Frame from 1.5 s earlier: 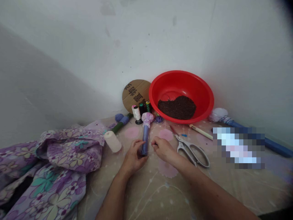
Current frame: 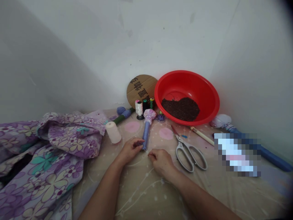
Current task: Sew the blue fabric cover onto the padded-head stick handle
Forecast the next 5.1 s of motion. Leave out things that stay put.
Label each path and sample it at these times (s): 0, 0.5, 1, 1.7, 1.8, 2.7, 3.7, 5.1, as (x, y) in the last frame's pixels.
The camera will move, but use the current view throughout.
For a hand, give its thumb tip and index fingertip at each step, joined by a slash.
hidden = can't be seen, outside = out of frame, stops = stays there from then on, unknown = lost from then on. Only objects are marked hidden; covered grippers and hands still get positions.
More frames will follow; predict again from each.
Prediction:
left hand: (142, 146)/(145, 142) (142, 147)/(145, 142) (144, 149)/(145, 142) (144, 145)/(143, 147) (144, 145)/(144, 147) (145, 144)/(143, 146) (145, 145)/(143, 146) (146, 146)/(145, 148)
right hand: (151, 155)/(149, 157) (151, 155)/(149, 157) (151, 156)/(147, 156) (151, 158)/(146, 154) (151, 158)/(146, 154) (151, 159)/(147, 153) (152, 158)/(147, 152) (154, 153)/(151, 151)

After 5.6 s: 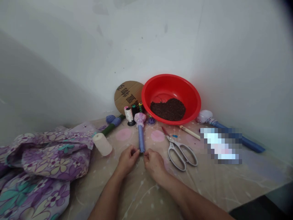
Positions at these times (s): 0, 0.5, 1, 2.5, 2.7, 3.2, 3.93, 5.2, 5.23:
blue fabric-covered stick with floral padded head: (141, 133) (142, 132) (142, 131) (129, 131) (128, 132) (127, 131) (125, 131) (133, 133) (133, 133)
sewing needle with thread: hidden (145, 154) (145, 154) (142, 153) (142, 152) (143, 152) (142, 153) (145, 147) (145, 147)
left hand: (139, 150)/(137, 154) (142, 138)/(142, 147) (144, 139)/(142, 147) (136, 142)/(138, 144) (135, 141)/(137, 144) (135, 141)/(137, 143) (134, 142)/(135, 142) (140, 144)/(140, 146) (140, 144)/(140, 146)
right hand: (147, 157)/(144, 156) (149, 155)/(146, 156) (148, 155)/(145, 154) (146, 158)/(141, 153) (146, 157)/(141, 152) (146, 156)/(143, 156) (145, 155)/(146, 161) (148, 148)/(147, 150) (147, 148)/(146, 150)

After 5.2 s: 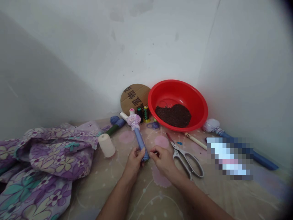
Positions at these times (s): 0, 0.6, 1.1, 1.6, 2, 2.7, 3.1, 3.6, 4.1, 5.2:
blue fabric-covered stick with floral padded head: (138, 136) (143, 141) (141, 140) (140, 140) (137, 141) stops
sewing needle with thread: (150, 152) hidden hidden hidden (163, 123) hidden hidden hidden hidden (144, 151)
left hand: (146, 148)/(144, 150) (149, 151)/(145, 154) (146, 151)/(145, 153) (147, 160)/(147, 157) (142, 157)/(142, 158) (140, 156)/(143, 154) (140, 155)/(142, 152) stops
right hand: (152, 153)/(150, 155) (151, 157)/(151, 160) (150, 151)/(150, 153) (147, 147)/(149, 150) (166, 120)/(166, 123) (146, 155)/(142, 153) (146, 157)/(146, 159) (145, 156)/(146, 159) (160, 148)/(160, 149) (147, 151)/(149, 158)

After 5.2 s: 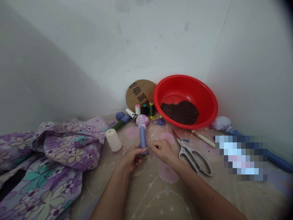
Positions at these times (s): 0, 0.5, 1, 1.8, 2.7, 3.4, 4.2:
sewing needle with thread: (150, 147) (149, 146) (149, 146) (151, 151) (151, 156) (151, 155) (151, 152)
right hand: (153, 147)/(155, 153) (151, 147)/(151, 151) (152, 146)/(153, 151) (155, 152)/(151, 156) (154, 160)/(148, 153) (153, 158)/(147, 155) (154, 156)/(151, 155)

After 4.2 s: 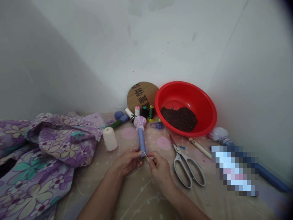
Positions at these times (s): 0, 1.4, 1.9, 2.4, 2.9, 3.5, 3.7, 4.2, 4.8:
blue fabric-covered stick with floral padded head: (141, 137) (136, 133) (139, 135) stops
sewing needle with thread: (146, 155) (154, 160) hidden hidden hidden (157, 125) (169, 119) hidden hidden
left hand: (143, 153)/(144, 153) (134, 143)/(139, 143) (138, 145)/(138, 148) (141, 147)/(142, 149) (143, 151)/(144, 149) (141, 150)/(141, 149) stops
right hand: (149, 159)/(146, 158) (155, 159)/(160, 168) (159, 150)/(158, 153) (143, 146)/(142, 149) (145, 148)/(143, 151) (160, 122)/(158, 126) (171, 118)/(168, 123) (145, 153)/(146, 154) (157, 145)/(153, 140)

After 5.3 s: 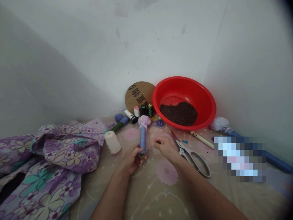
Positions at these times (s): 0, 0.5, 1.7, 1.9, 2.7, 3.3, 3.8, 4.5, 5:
sewing needle with thread: hidden hidden (153, 142) (153, 142) (151, 141) (152, 140) (152, 139) (155, 134) (152, 140)
left hand: (144, 149)/(144, 148) (142, 149)/(143, 147) (146, 150)/(149, 147) (145, 149)/(149, 148) (145, 149)/(149, 147) (145, 150)/(146, 153) (144, 149)/(148, 149) (145, 150)/(148, 149) (147, 149)/(149, 153)
right hand: (153, 144)/(155, 147) (164, 135)/(163, 139) (152, 140)/(154, 148) (150, 144)/(152, 151) (152, 143)/(152, 147) (146, 147)/(146, 154) (155, 137)/(151, 142) (156, 136)/(152, 138) (152, 141)/(151, 147)

